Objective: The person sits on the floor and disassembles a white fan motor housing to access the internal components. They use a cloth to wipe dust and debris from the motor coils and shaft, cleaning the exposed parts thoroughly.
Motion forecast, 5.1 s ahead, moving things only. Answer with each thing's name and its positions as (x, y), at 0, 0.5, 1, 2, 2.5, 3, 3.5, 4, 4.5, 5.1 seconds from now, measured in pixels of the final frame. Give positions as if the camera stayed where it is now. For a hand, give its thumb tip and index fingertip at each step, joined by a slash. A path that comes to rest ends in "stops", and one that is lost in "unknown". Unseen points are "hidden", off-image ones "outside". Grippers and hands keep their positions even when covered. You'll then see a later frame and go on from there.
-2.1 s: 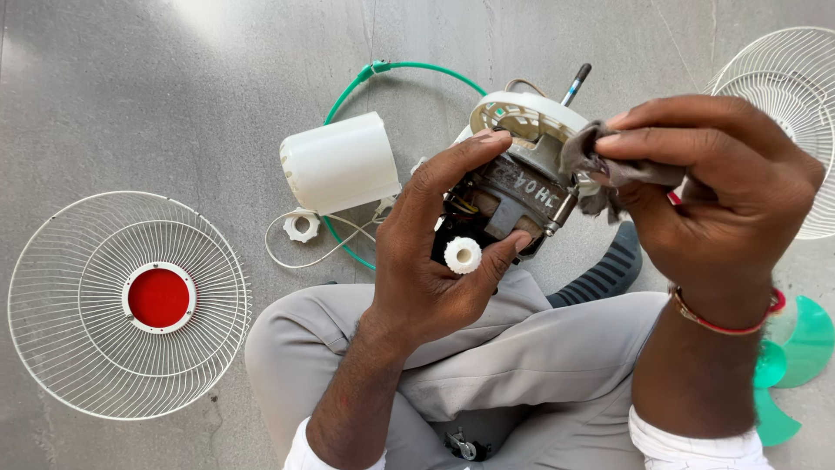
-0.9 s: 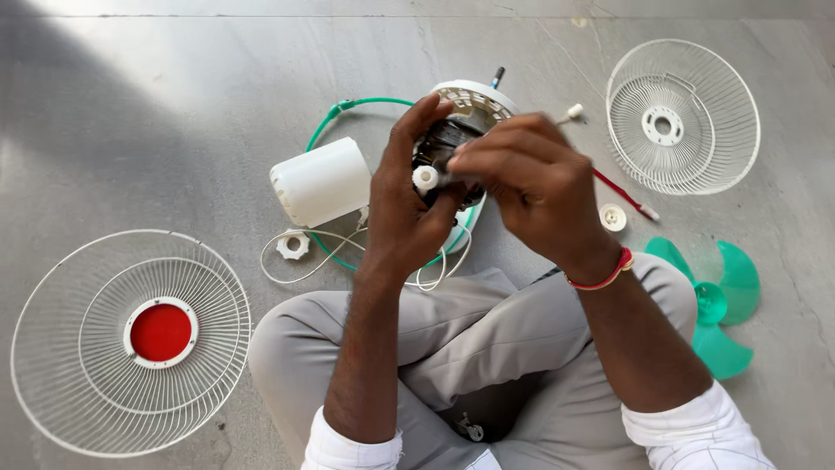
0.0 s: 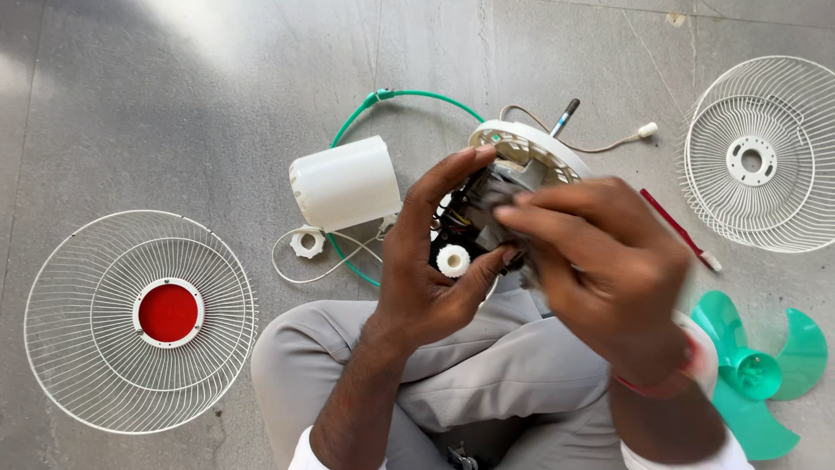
table fan body with exposed motor: (493, 198) (500, 206) (502, 206) (512, 202) (494, 189) (465, 223) (472, 213) (471, 166) (437, 197) (475, 191)
gray cleaning cloth: (506, 209) (544, 257) (517, 271) (608, 189) (625, 189) (650, 184) (622, 172) (612, 182) (608, 172) (605, 254)
white plastic motor cover: (344, 183) (344, 183) (344, 183) (344, 183) (344, 183) (344, 183) (332, 167) (336, 164) (342, 127) (358, 129)
left hand: (513, 253)/(461, 164) (508, 249)/(470, 173) (501, 248)/(470, 174) (523, 259)/(473, 222) (494, 243)/(470, 215) (454, 257)/(451, 216) (483, 233)/(453, 206) (481, 205)/(451, 177) (430, 213)/(431, 182) (329, 219)/(310, 181)
right hand: (527, 223)/(509, 206) (527, 257)/(547, 258) (509, 272)/(523, 278) (624, 175)/(634, 162) (661, 167)/(673, 156) (692, 167)/(710, 153) (657, 159)/(670, 139) (647, 170)/(657, 150) (631, 174)/(665, 135) (617, 252)/(640, 247)

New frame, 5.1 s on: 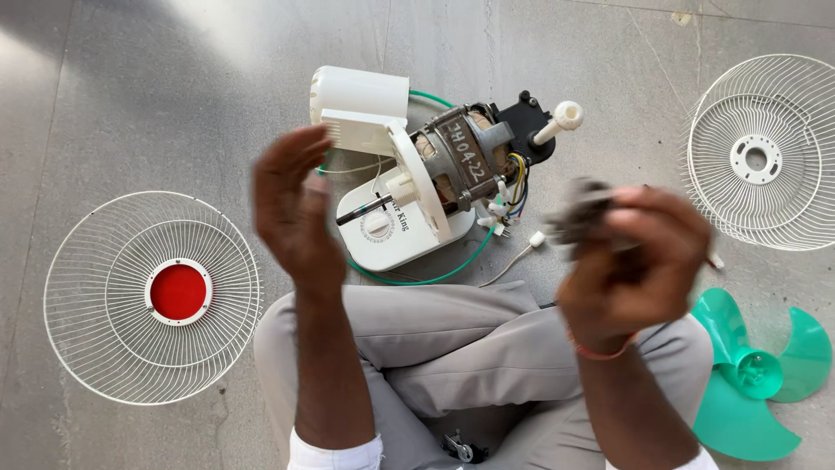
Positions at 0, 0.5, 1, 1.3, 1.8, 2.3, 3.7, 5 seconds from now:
table fan body with exposed motor: (462, 157) (473, 168) (476, 166) (470, 165) (476, 159) (487, 161) (473, 167) (488, 171)
gray cleaning cloth: (583, 218) (465, 270) (568, 191) (562, 200) (530, 253) (494, 229) (474, 133) (493, 189)
left hand: (331, 183)/(314, 146) (411, 180)/(410, 134) (494, 227)/(482, 138) (490, 226)/(507, 141) (526, 208)/(503, 158) (479, 219)/(500, 141) (495, 248)/(442, 106) (479, 245)/(453, 129)
right hand: (596, 217)/(615, 208) (473, 256)/(483, 254) (571, 180)/(592, 174) (556, 177)/(564, 171) (509, 258)/(520, 227) (500, 225)/(516, 212) (474, 138)/(473, 127) (492, 187)/(488, 168)

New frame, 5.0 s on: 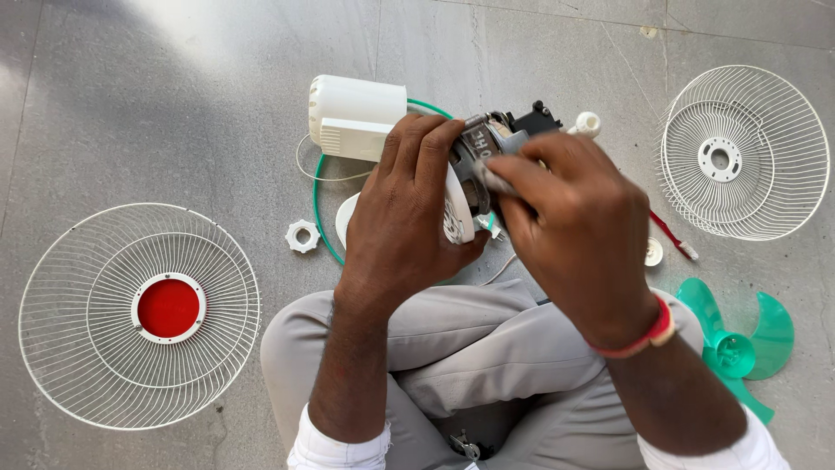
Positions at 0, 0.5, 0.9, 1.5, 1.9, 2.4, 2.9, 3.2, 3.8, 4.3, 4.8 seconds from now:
gray cleaning cloth: (496, 178) (509, 240) (620, 247) (599, 188) (497, 151) (505, 174) (513, 173) (531, 328) (509, 217) (503, 222) (478, 241)
left hand: (478, 235)/(455, 122) (479, 236)/(455, 125) (484, 233)/(459, 122) (483, 235)/(463, 130) (482, 233)/(460, 118) (487, 230)/(446, 98) (482, 234)/(442, 99) (492, 241)/(457, 107) (484, 231)/(467, 117) (491, 242)/(475, 110) (490, 254)/(494, 111)
right hand: (494, 176)/(491, 158) (529, 235)/(518, 210) (627, 226)/(647, 194) (607, 201)/(617, 176) (495, 164)/(488, 152) (518, 190)/(491, 166) (522, 206)/(502, 187) (544, 313)/(534, 304) (503, 227)/(522, 226) (500, 229)/(512, 232) (478, 262)/(495, 247)

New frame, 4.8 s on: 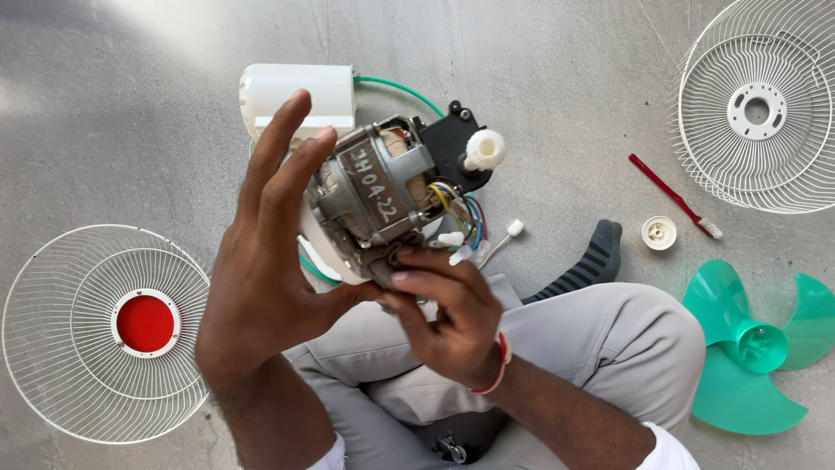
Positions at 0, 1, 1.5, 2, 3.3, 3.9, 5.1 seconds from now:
table fan body with exposed motor: (372, 187) (368, 187) (379, 185) (399, 194) (395, 258) (385, 254) (379, 260)
gray cleaning cloth: (391, 265) (380, 260) hidden hidden (488, 194) (463, 194) (433, 177)
left hand: (397, 285)/(325, 138) (407, 307)/(312, 126) (371, 246)/(320, 133) (350, 260)/(331, 136) (334, 240)/(388, 169) (319, 237)/(379, 173) (300, 224)/(368, 181)
right hand: (396, 287)/(407, 274) (391, 291)/(399, 296) (442, 208)/(459, 171) (427, 228)/(437, 200) (511, 196)/(527, 161) (475, 197)/(468, 186) (416, 174)/(446, 166)

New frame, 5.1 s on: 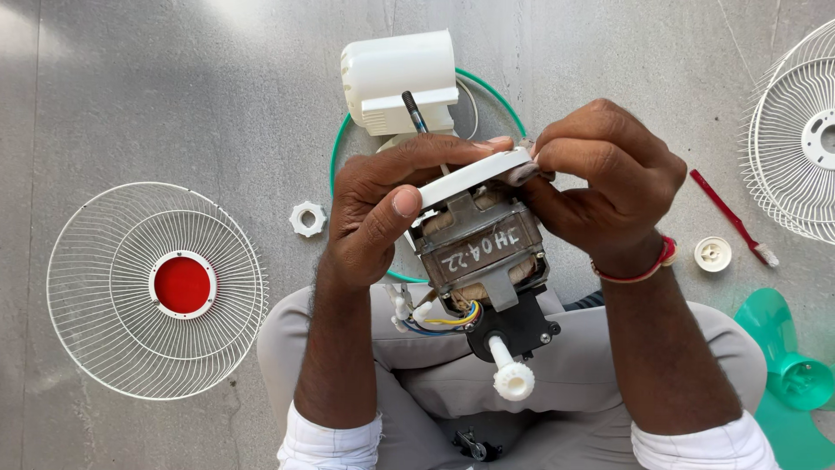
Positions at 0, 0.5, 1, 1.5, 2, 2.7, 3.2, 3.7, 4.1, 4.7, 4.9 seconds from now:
table fan body with exposed motor: (478, 245) (483, 243) (481, 242) (486, 238) (483, 239) (480, 235) (478, 227) (471, 228) (474, 229) (474, 235) (475, 236)
gray cleaning cloth: (524, 170) (520, 172) (529, 171) (516, 173) (516, 170) (507, 161) (517, 155) (532, 339) (531, 313) (521, 339) (528, 333)
left hand: (411, 200)/(468, 166) (412, 197)/(458, 166) (410, 198)/(458, 164) (465, 211)/(491, 163) (456, 201)/(482, 162) (458, 202)/(480, 160) (479, 225)/(481, 155) (505, 273)/(497, 173) (504, 261)/(496, 186) (500, 267)/(497, 192) (499, 266)/(497, 191)
right hand: (504, 165)/(543, 160) (504, 166)/(543, 154) (514, 177)/(547, 174) (504, 170)/(521, 159) (491, 169)/(501, 160) (489, 165)/(495, 157) (492, 157)/(499, 144) (582, 342)/(570, 314) (553, 398)/(527, 350) (554, 394)/(528, 342) (570, 395)/(553, 345)

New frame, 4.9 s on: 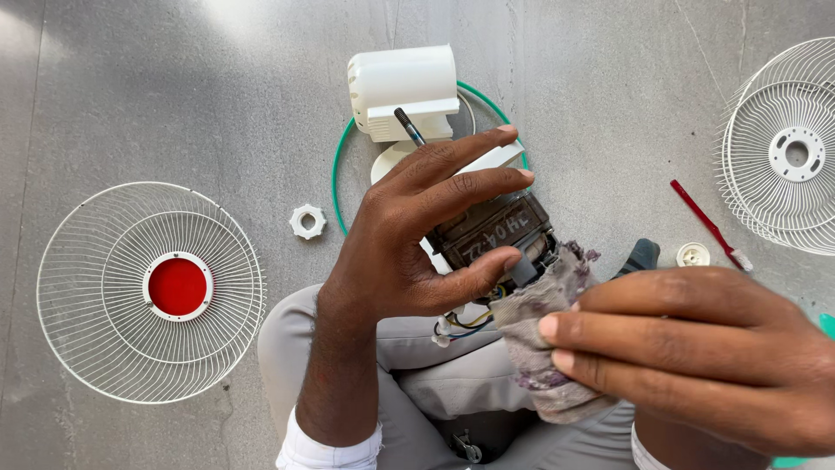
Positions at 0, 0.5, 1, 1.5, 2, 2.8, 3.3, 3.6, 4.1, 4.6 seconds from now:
gray cleaning cloth: (545, 326) (629, 343) (523, 319) (499, 214) (531, 202) (552, 210) (559, 240) (591, 230) (600, 261) (591, 256)
left hand: (512, 263)/(512, 190) (510, 266)/(510, 193) (513, 263)/(513, 189) (460, 214)/(507, 169) (460, 204)/(510, 162) (454, 204)/(508, 168) stops
right hand: (587, 384)/(571, 337) (629, 343)/(625, 300) (593, 409)/(543, 363) (552, 236)/(548, 226) (544, 235)/(541, 226) (559, 204)/(554, 194) (557, 211)/(535, 202) (577, 222)/(565, 201) (559, 266)/(552, 251) (565, 239)/(566, 230)

